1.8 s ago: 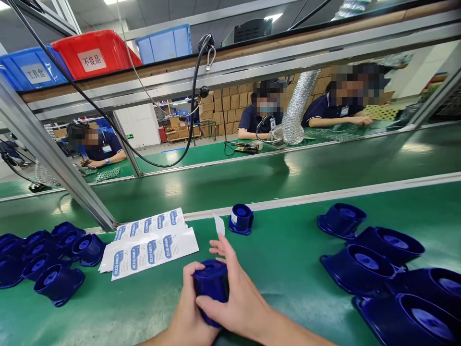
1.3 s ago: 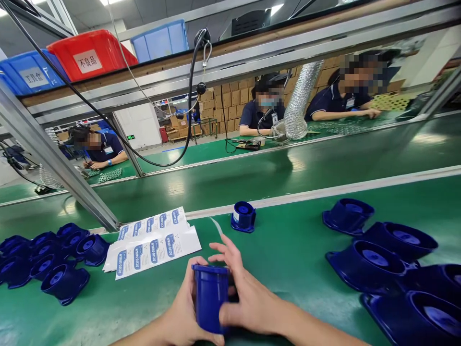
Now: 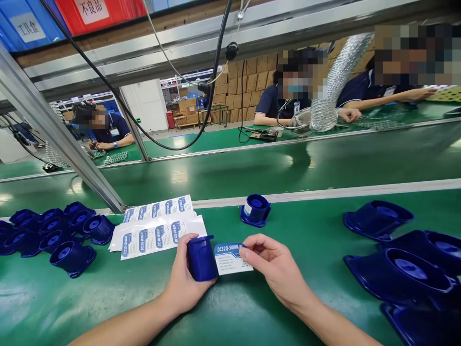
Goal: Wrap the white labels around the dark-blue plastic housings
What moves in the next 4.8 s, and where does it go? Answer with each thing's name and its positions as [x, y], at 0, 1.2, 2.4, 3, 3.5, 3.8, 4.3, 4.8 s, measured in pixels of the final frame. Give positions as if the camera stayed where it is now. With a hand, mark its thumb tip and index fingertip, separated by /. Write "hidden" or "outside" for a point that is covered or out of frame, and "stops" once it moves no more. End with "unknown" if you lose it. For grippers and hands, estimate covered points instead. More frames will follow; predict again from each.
white and blue label: [233, 258] [224, 265] stops
right hand: [238, 248]/[243, 250] [229, 255]/[235, 261] stops

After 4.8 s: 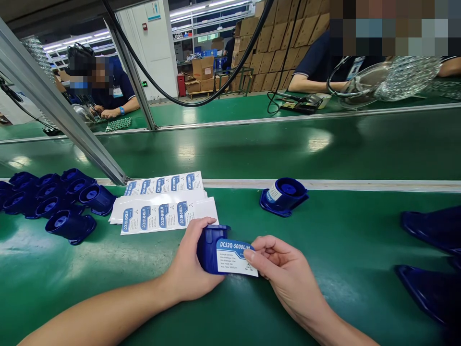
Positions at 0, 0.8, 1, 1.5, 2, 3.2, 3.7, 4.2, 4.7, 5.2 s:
dark-blue plastic housing: [212, 250] [212, 249] [212, 249] [211, 248] [216, 253] [213, 250] [221, 258] stops
white and blue label: [237, 258] [236, 258] [236, 259] [235, 258] [241, 265] [243, 269] [245, 264] stops
left hand: [223, 269]/[216, 222] [227, 270]/[216, 227] [228, 270]/[214, 227] [226, 270]/[213, 229] [232, 268]/[220, 232] [231, 273]/[216, 227] [234, 277]/[225, 232] [231, 273]/[223, 228] stops
right hand: [244, 249]/[251, 253] [244, 250]/[246, 254] [245, 248]/[247, 255] [247, 243]/[249, 231] [235, 256]/[234, 254] [241, 263]/[246, 263] [241, 255]/[248, 265] [244, 257]/[251, 268] stops

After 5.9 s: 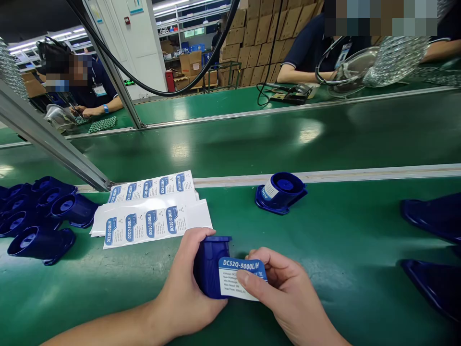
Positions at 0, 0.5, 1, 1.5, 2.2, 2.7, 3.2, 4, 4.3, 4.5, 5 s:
dark-blue plastic housing: [212, 266] [212, 267] [212, 267] [212, 267] [211, 268] [212, 269] [211, 263] [219, 270] [222, 272] [224, 276] [222, 269]
white and blue label: [242, 279] [242, 279] [241, 277] [241, 277] [240, 277] [239, 278] [234, 271] [237, 279] [238, 278] [239, 290] [238, 283]
left hand: [225, 284]/[217, 235] [225, 286]/[216, 236] [226, 286]/[216, 235] [225, 286]/[217, 237] [229, 286]/[216, 240] [234, 285]/[218, 240] [232, 280]/[209, 236] [222, 283]/[217, 249] [225, 285]/[222, 252] [226, 285]/[226, 258] [231, 285]/[216, 242]
right hand: [236, 267]/[247, 279] [236, 267]/[247, 279] [235, 266]/[247, 279] [234, 266]/[245, 278] [234, 267]/[245, 279] [232, 268]/[244, 280] [225, 268]/[234, 264] [218, 306]/[216, 238] [219, 302]/[222, 248] [222, 293]/[229, 262] [229, 269]/[220, 238]

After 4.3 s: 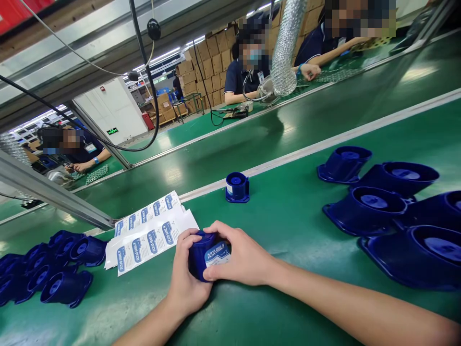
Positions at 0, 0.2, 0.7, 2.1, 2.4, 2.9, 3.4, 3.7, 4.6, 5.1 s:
dark-blue plastic housing: [207, 256] [207, 258] [205, 253] [195, 247] [195, 245] [193, 242] [205, 243] [202, 251] [205, 260] [206, 263]
white and blue label: [218, 256] [218, 262] [216, 258] [207, 248] [206, 251] [204, 239] [212, 240] [206, 248] [210, 258] [211, 263]
left hand: [214, 267]/[202, 241] [214, 266]/[205, 243] [218, 265]/[198, 236] [195, 250]/[182, 237] [196, 246]/[183, 235] [192, 241]/[177, 236] [204, 258]/[186, 231] [203, 264]/[195, 239] [210, 269]/[199, 259] [214, 270]/[200, 257]
right hand: [207, 276]/[204, 239] [206, 267]/[208, 247] [204, 247]/[202, 233] [210, 246]/[215, 247] [214, 250]/[219, 264] [217, 242]/[218, 213] [212, 264]/[206, 235] [210, 271]/[201, 233] [210, 273]/[207, 249] [214, 277]/[209, 250]

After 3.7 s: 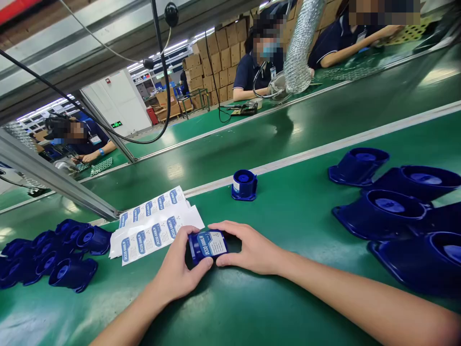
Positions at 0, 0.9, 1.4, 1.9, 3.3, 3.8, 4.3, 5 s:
dark-blue plastic housing: [207, 246] [211, 254] [211, 257] [210, 255] [212, 259] [218, 267] stops
white and blue label: [212, 243] [216, 253] [217, 257] [216, 253] [220, 258] [225, 273] [219, 266] [221, 274]
left hand: [207, 259]/[200, 234] [216, 263]/[205, 253] [220, 265]/[206, 251] [219, 262]/[205, 243] [224, 265]/[205, 256] [222, 255]/[209, 257] [205, 239]/[203, 241] [206, 244]/[207, 242]
right hand: [215, 266]/[207, 228] [216, 267]/[212, 244] [220, 272]/[214, 245] [220, 270]/[214, 244] [225, 279]/[222, 261] [226, 264]/[225, 255] [220, 284]/[208, 251] [211, 264]/[214, 259]

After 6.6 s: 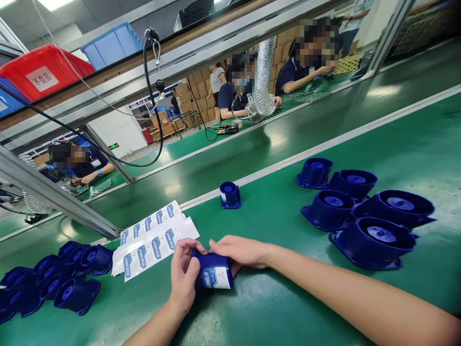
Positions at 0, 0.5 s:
dark-blue plastic housing: [212, 272] [207, 254]
white and blue label: [215, 278] [210, 260]
left hand: [195, 253]/[197, 244] [185, 249]/[193, 234]
right hand: [206, 238]/[210, 264] [213, 242]/[197, 237]

